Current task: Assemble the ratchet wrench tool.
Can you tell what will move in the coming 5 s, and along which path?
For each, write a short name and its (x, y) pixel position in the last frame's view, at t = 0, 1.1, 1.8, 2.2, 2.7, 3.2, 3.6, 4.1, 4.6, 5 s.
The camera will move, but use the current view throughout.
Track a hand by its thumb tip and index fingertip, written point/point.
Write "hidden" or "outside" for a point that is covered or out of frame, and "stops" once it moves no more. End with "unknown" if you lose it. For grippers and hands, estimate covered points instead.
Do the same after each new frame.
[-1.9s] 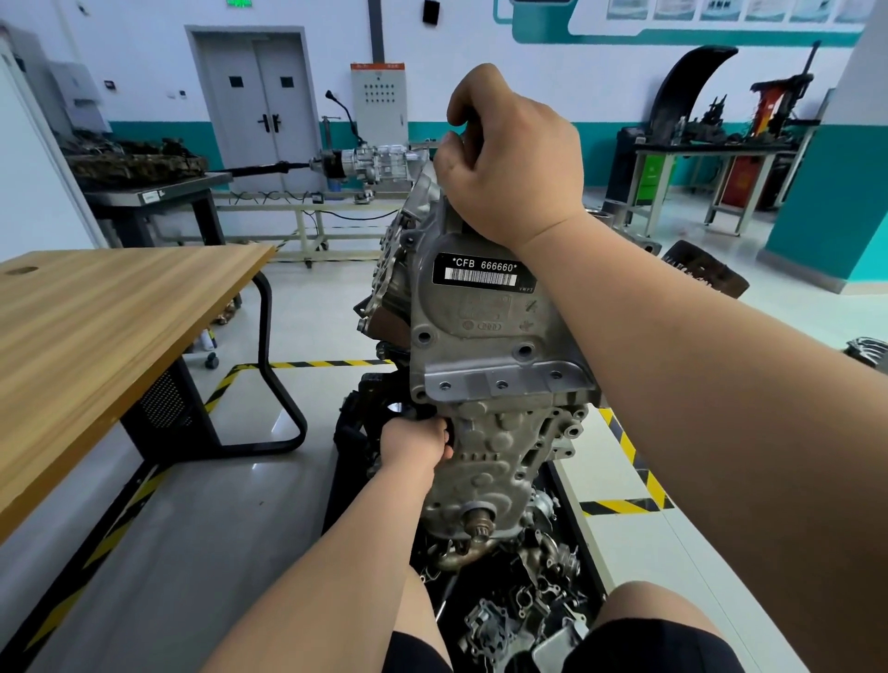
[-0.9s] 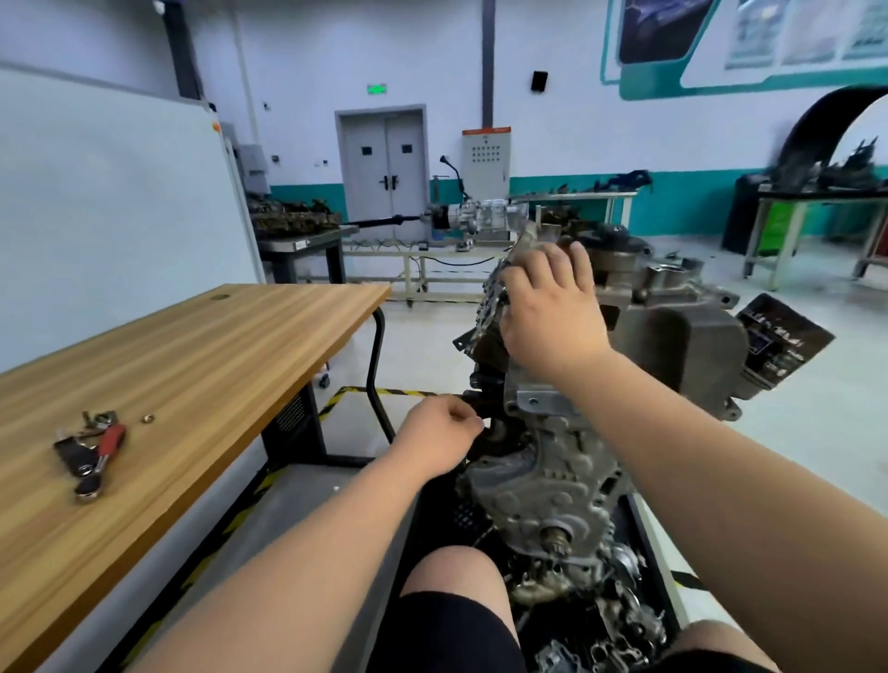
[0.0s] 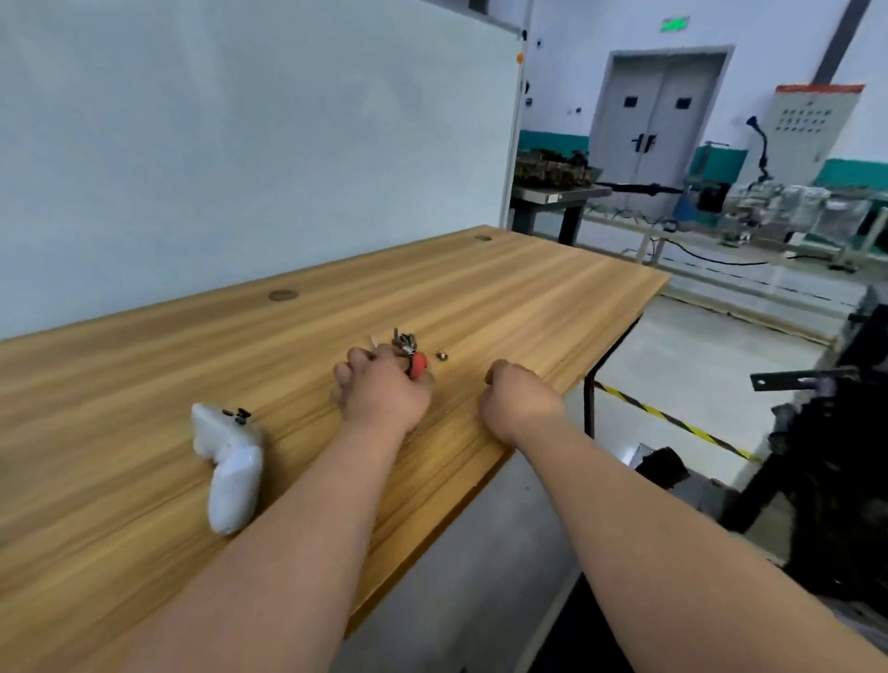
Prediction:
red-handled ratchet wrench: (418, 369) (418, 369) (418, 369) (418, 369) (418, 369) (396, 392) (405, 403) stops
black-handled socket driver: hidden (373, 384) (365, 377) (365, 377) (365, 377) (370, 375) (373, 382) (370, 366) stops
bunch of small metal bolts: (404, 341) (404, 341) (404, 341) (404, 341) (404, 341) (404, 341) (404, 341) (402, 345) (348, 343) (351, 343)
white VR controller: (229, 461) (229, 461) (165, 425) hidden hidden hidden hidden hidden hidden hidden
left hand: (424, 366)/(392, 354) (372, 329)/(380, 333) (262, 341)/(264, 355) (172, 337)/(181, 345) (248, 326)/(248, 326) (375, 337)/(363, 349) (381, 351)/(375, 354) (397, 349)/(383, 360) (349, 312)/(366, 333) (359, 316)/(367, 329)
right hand: (493, 389)/(491, 373) (402, 347)/(397, 348) (416, 359)/(413, 353) (418, 357)/(415, 356) (420, 357)/(417, 359) (415, 370)/(392, 358) (434, 359)/(423, 360) (405, 355)/(400, 342) (395, 334)/(407, 347) (433, 312)/(432, 323)

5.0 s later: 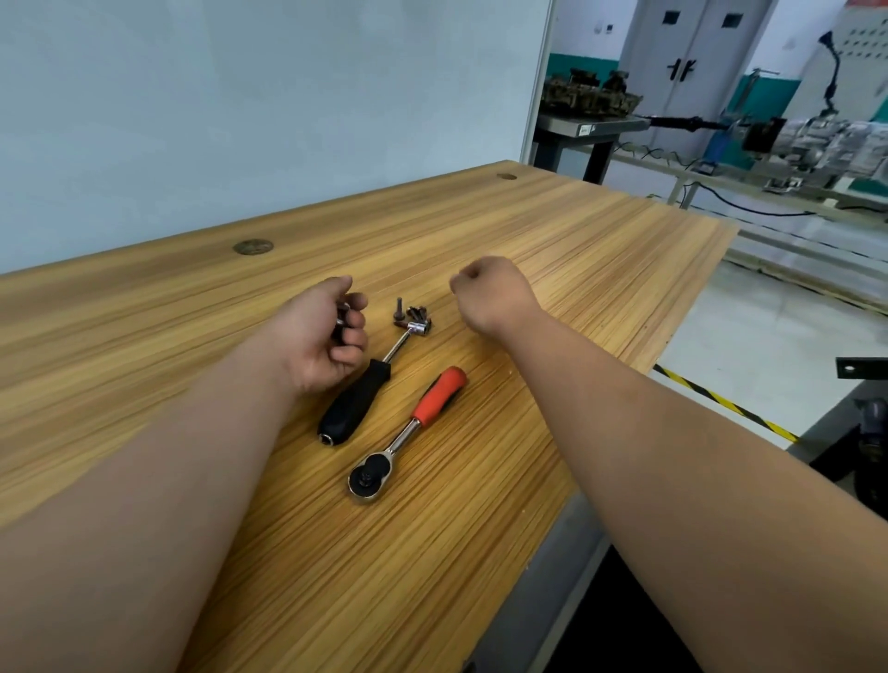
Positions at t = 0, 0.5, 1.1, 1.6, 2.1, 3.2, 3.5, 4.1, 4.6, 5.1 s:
red-handled ratchet wrench: (412, 426) (412, 426) (412, 426) (412, 426) (412, 426) (412, 426) (412, 426) (412, 426) (410, 435) (476, 410)
bunch of small metal bolts: (340, 319) (336, 321) (326, 320) (347, 319) (364, 320) (326, 329) (320, 321) (318, 324) (301, 334) hidden
left hand: (350, 282)/(362, 303) (341, 279)/(360, 294) (343, 283)/(357, 296) (366, 283)/(388, 305) (374, 291)/(398, 306) (341, 279)/(358, 290) (325, 286)/(346, 286) (344, 277)/(344, 298) (320, 293)/(333, 297) (290, 289)/(307, 299)
right hand: (453, 277)/(451, 292) (410, 304)/(412, 295) (409, 309)/(411, 302) (449, 272)/(455, 283) (358, 248)/(367, 278) (405, 300)/(392, 268) (363, 310)/(363, 313) (430, 320)/(433, 306) (426, 425)/(413, 396) (494, 436)/(490, 404)

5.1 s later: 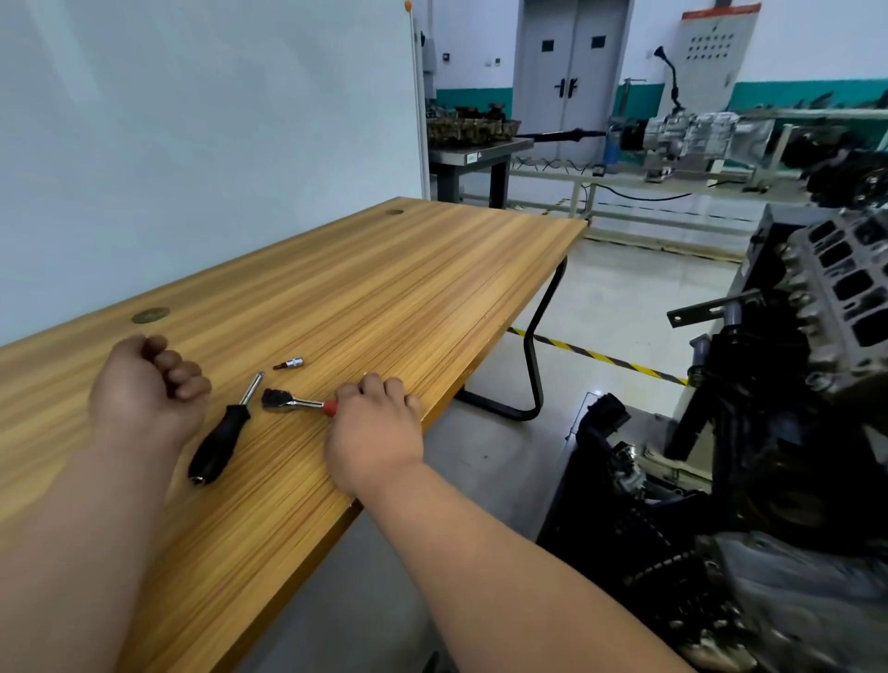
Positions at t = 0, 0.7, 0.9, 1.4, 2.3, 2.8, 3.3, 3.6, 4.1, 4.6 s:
red-handled ratchet wrench: (319, 405) (281, 360) (289, 357) (711, 338) hidden hidden hidden hidden hidden hidden
black-handled socket driver: (225, 433) (200, 445) (209, 444) (517, 582) hidden outside outside outside outside outside
small chrome bit socket: (291, 364) (395, 368) (441, 370) (625, 378) hidden outside (819, 563) (811, 542) outside outside
left hand: (155, 343)/(165, 347) (258, 410)/(238, 411) (262, 405)/(256, 415) (605, 489)/(569, 544) unknown
right hand: (342, 423)/(343, 400) (285, 365)/(295, 361) (306, 364)/(316, 372) (622, 340)/(632, 366) outside outside unknown

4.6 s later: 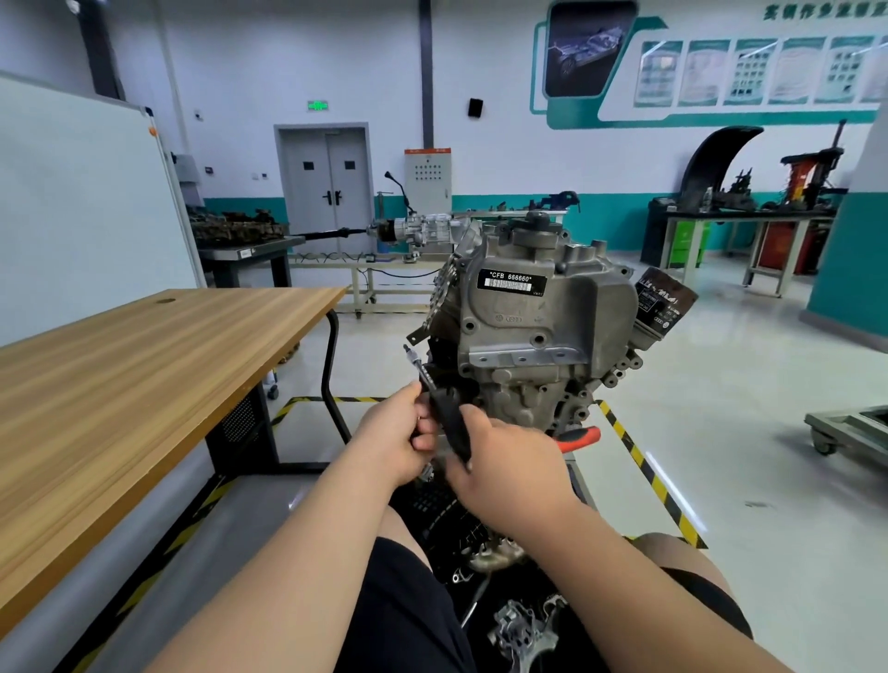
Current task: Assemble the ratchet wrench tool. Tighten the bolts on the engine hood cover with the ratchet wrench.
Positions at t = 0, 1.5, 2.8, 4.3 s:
red-handled ratchet wrench: (566, 443) (512, 496) hidden (639, 252)
black-handled socket driver: (445, 409) (450, 401) (507, 292) (504, 205)
small chrome bit socket: (412, 355) (426, 377) (456, 251) (496, 194)
left hand: (423, 384)/(429, 399) (442, 438)/(464, 457) (440, 261)/(443, 269) (493, 215)/(484, 218)
right hand: (442, 445)/(458, 411) (437, 443)/(435, 451) (516, 315)/(502, 295) (521, 251)/(521, 230)

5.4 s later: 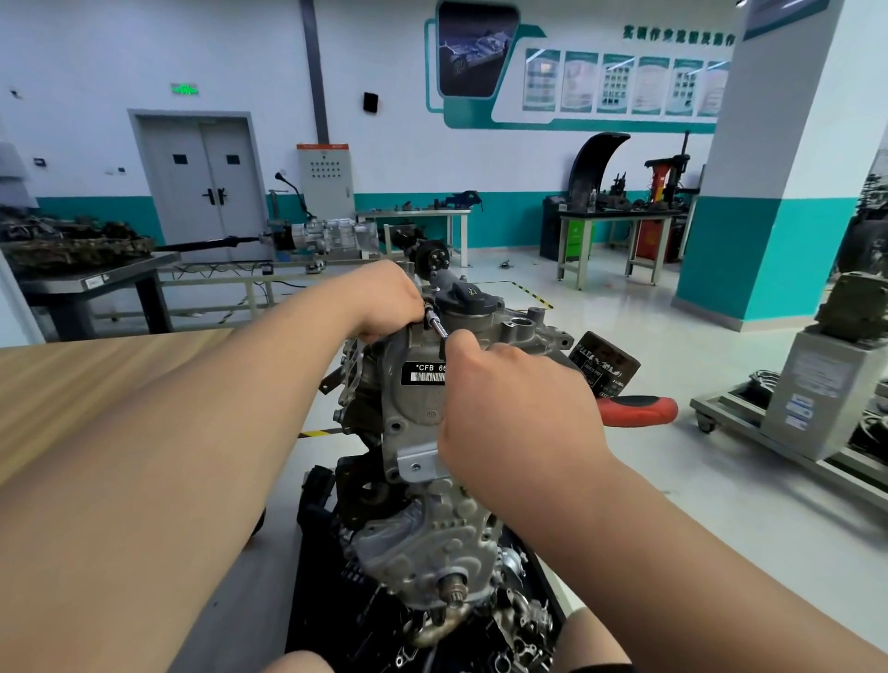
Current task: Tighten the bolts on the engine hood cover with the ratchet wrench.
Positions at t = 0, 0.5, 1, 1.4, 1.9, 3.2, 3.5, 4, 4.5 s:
red-handled ratchet wrench: (622, 411) (623, 386) (621, 405) (619, 419) hidden hidden hidden hidden hidden
black-handled socket driver: (440, 330) (441, 325) (450, 338) (438, 342) (442, 343) (459, 329) (451, 334) (444, 339) (438, 344)
left hand: (418, 307)/(420, 319) (411, 302)/(405, 325) (418, 343)/(429, 369) (463, 333)/(465, 345) (400, 286)/(403, 288) (421, 285)/(419, 290) (423, 289)/(420, 296) (402, 303)/(413, 316) (422, 290)/(422, 297)
right hand: (464, 387)/(466, 369) (461, 354)/(466, 345) (445, 356)/(461, 346) (451, 374)/(456, 353) (446, 366)/(449, 347) (452, 331)/(476, 311) (458, 337)/(466, 314) (445, 360)/(423, 311) (459, 388)/(458, 386)

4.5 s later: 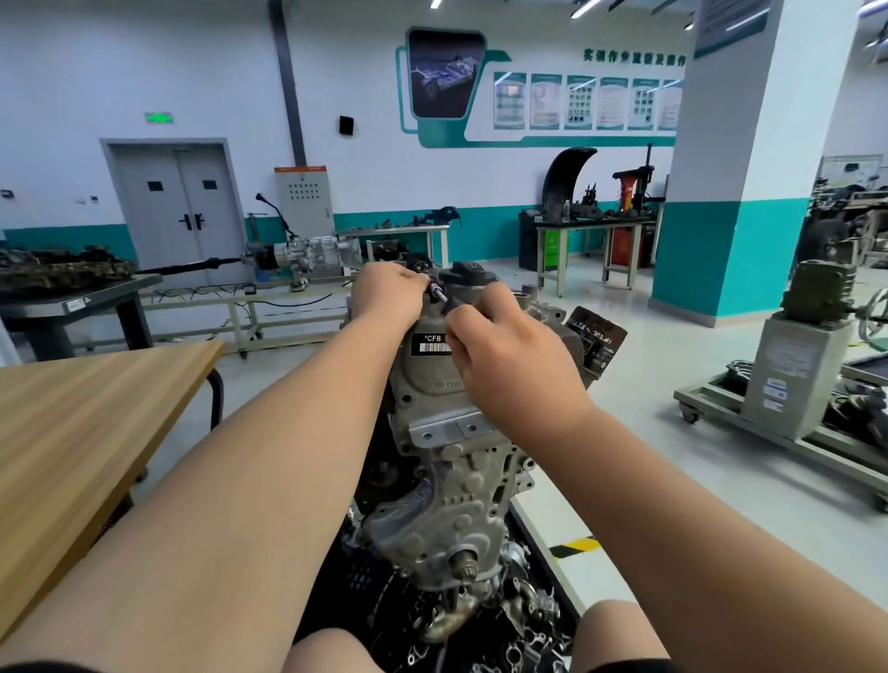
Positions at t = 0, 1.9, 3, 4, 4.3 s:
black-handled socket driver: (450, 304) (485, 310) stops
left hand: (424, 270)/(425, 278) (478, 287)/(480, 329) (465, 296)/(474, 328) (470, 299)/(477, 327) (478, 302)/(491, 324)
right hand: (470, 344)/(470, 340) (492, 362)/(499, 369) (474, 362)/(493, 370) (475, 364)/(487, 377) (510, 340)/(511, 334)

